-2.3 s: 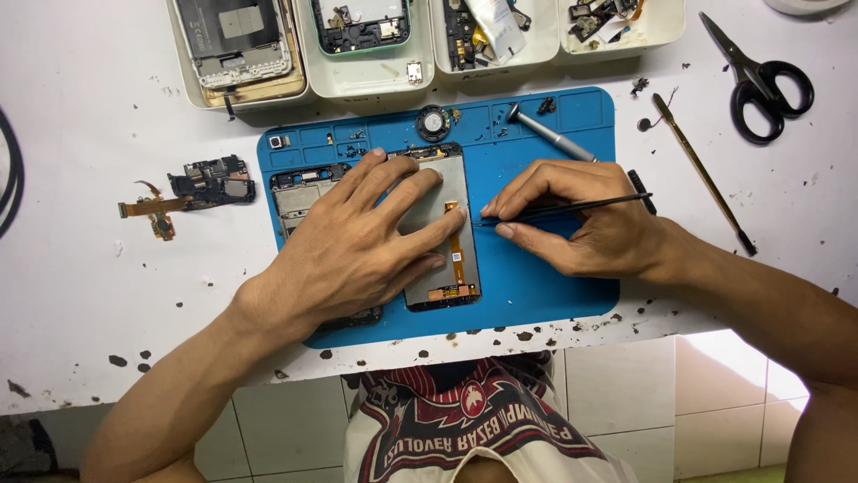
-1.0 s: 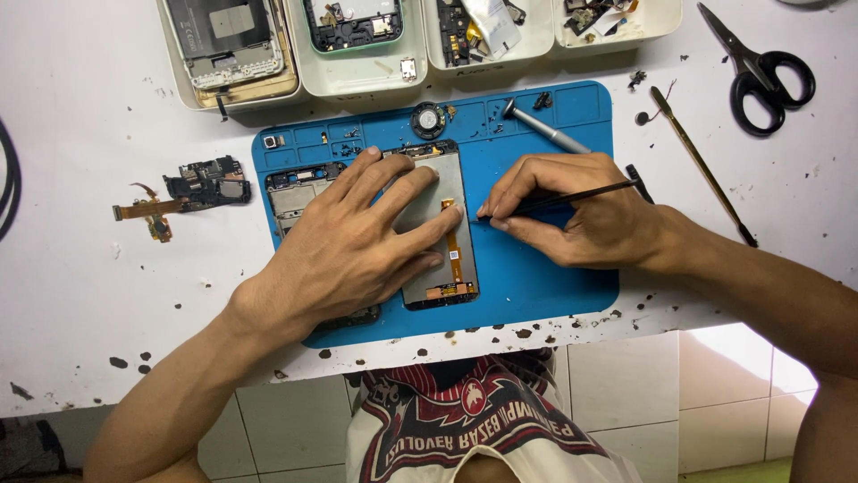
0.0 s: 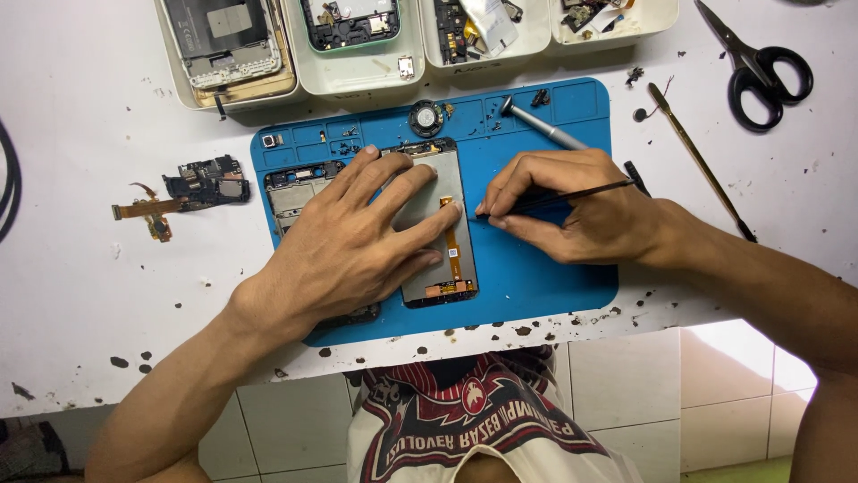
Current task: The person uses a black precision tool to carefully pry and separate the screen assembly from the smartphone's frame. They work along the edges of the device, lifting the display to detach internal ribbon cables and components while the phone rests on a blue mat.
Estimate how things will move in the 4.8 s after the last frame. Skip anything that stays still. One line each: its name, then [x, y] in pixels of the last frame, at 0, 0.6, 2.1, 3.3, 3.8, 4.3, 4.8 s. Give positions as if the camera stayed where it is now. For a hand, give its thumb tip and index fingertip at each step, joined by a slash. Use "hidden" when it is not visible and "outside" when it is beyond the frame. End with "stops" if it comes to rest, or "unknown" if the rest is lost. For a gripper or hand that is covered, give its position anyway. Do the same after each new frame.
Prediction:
black precision tweezers: [556, 200] [558, 185] [555, 180] [560, 187] [558, 184] [554, 193] [560, 175]

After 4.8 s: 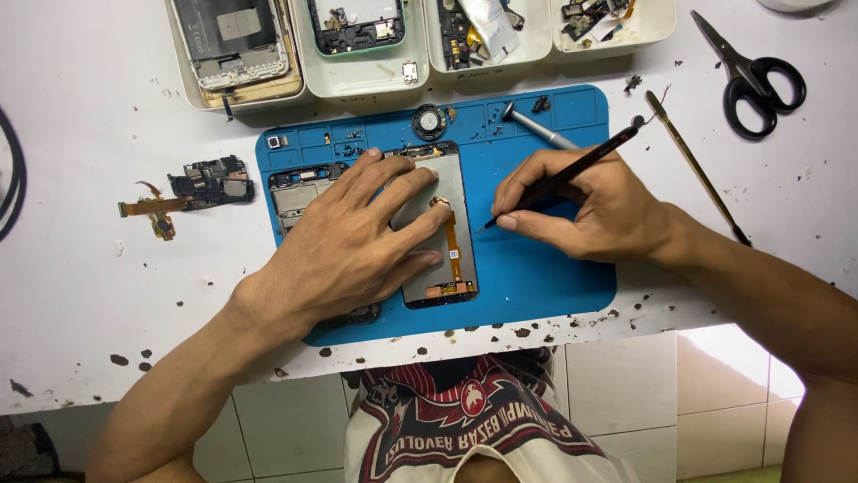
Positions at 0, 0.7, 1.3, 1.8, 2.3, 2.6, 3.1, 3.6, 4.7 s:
black precision tweezers: [560, 178] [558, 198] [582, 179] [595, 169] [562, 191] [559, 190] [557, 195] stops
left hand: [441, 257]/[445, 210] [471, 255]/[453, 249] [416, 225]/[408, 224] [396, 236]/[367, 230] [425, 252]/[421, 194] stops
right hand: [503, 228]/[501, 206] [498, 244]/[499, 220] [520, 219]/[520, 199] [530, 209]/[530, 186] [505, 220]/[500, 200] [503, 218]/[498, 197] [496, 220]/[492, 203] stops

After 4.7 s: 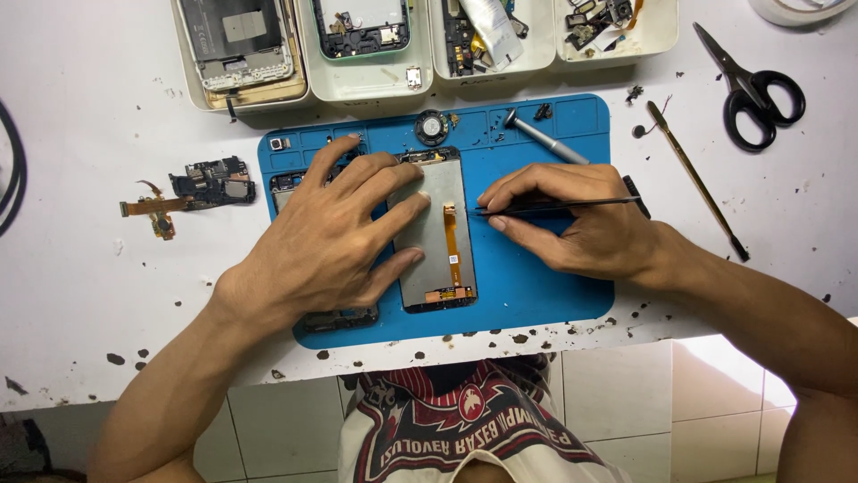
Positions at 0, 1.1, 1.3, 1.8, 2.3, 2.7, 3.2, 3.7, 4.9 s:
black precision tweezers: [558, 205] [555, 190] [555, 186] [556, 180] [557, 178] [564, 182] [558, 195] [555, 181] [553, 177]

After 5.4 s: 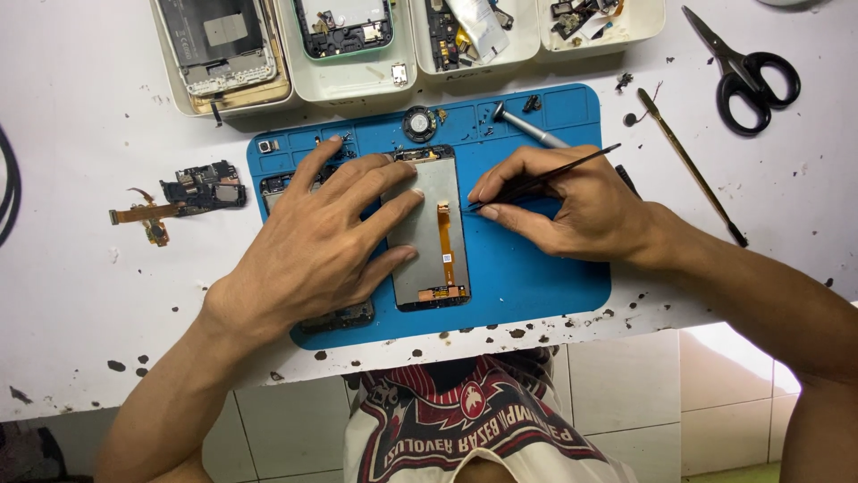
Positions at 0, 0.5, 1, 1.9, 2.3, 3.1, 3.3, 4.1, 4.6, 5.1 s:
black precision tweezers: [544, 177] [538, 168] [534, 170] [544, 179] [539, 170] [539, 173] [545, 174] [545, 187] [534, 175] [557, 154]
right hand: [487, 216]/[483, 196] [486, 216]/[478, 195] [485, 221]/[479, 202] [483, 218]/[479, 198] [486, 218]/[475, 197] [490, 224]/[482, 203] [491, 224]/[483, 203] [488, 224]/[479, 202] [488, 223]/[478, 213] [501, 210]/[497, 188]

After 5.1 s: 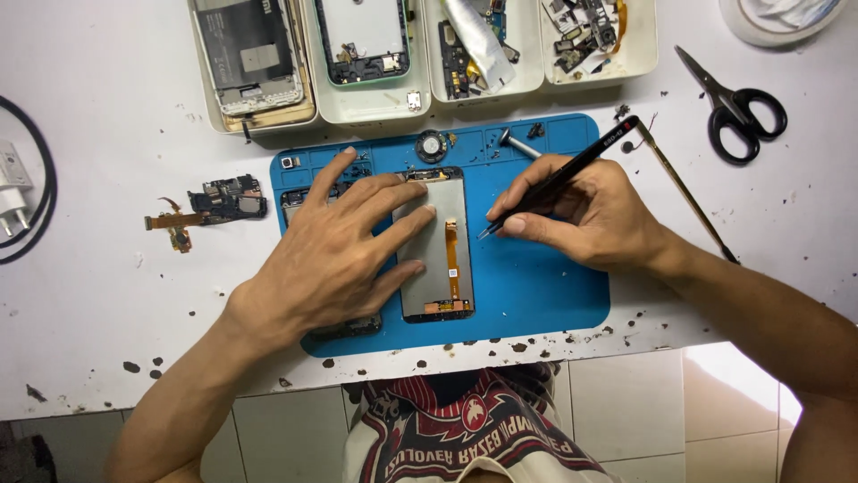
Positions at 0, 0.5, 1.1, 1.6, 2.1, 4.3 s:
black precision tweezers: [559, 177] [559, 250] [581, 188] [567, 186] [567, 185] [563, 203]
left hand: [429, 271]/[431, 211] [475, 298]/[460, 285] [371, 202]/[368, 204] [365, 216]/[364, 200] [371, 220]/[357, 196] outside
right hand: [507, 227]/[503, 206] [497, 296]/[494, 275] [523, 214]/[521, 191] [509, 209]/[510, 187] [515, 206]/[512, 192] [500, 217]/[482, 200]

